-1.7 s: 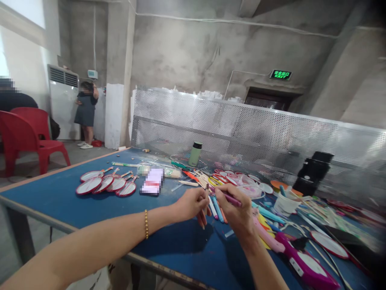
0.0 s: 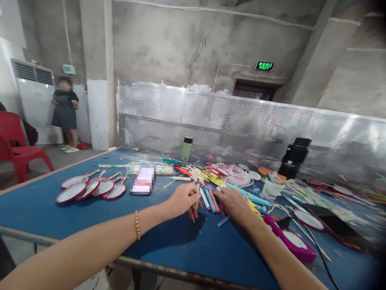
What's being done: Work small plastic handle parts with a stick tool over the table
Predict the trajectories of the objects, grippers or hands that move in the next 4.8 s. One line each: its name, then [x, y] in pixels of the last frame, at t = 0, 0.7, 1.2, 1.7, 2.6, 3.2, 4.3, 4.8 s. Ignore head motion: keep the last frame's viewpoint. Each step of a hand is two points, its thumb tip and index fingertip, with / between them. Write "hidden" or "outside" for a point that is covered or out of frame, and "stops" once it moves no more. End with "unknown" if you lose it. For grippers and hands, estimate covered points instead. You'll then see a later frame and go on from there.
orange marker: [214, 201] [214, 201] [214, 200] [233, 185] [220, 201] [214, 201] hidden [212, 201]
white marker with magenta end: [204, 199] [204, 199] [204, 199] [204, 199] [204, 199] [204, 199] hidden [221, 180]
right hand: [220, 199]/[216, 198] [215, 202]/[215, 210] [218, 197]/[217, 202] [225, 184]/[221, 182] [214, 195]/[209, 193] [219, 200]/[213, 202] [202, 197]/[204, 202] [219, 179]/[220, 182]

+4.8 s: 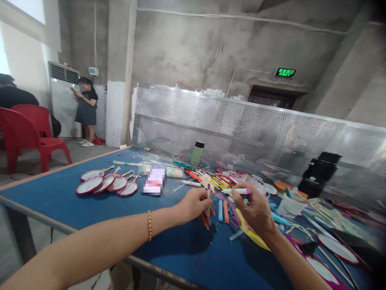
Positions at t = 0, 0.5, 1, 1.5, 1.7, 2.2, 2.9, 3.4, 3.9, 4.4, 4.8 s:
white marker with magenta end: [236, 191] [234, 204] [230, 207] stops
right hand: [233, 190]/[234, 192] [226, 200]/[223, 195] [225, 201]/[219, 200] [223, 202]/[218, 200] [222, 203]/[218, 200] [223, 202]/[218, 200] [224, 201]/[219, 200] [224, 202]/[218, 200] stops

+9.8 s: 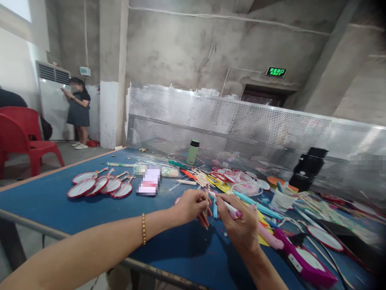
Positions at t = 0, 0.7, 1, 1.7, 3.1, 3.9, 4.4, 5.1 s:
left hand: [212, 207]/[210, 207] [212, 207]/[210, 207] [213, 208]/[210, 207] [212, 207]/[210, 207] [213, 208]/[210, 208] [214, 203]/[210, 205] [217, 202]/[211, 206] [218, 202]/[210, 206]

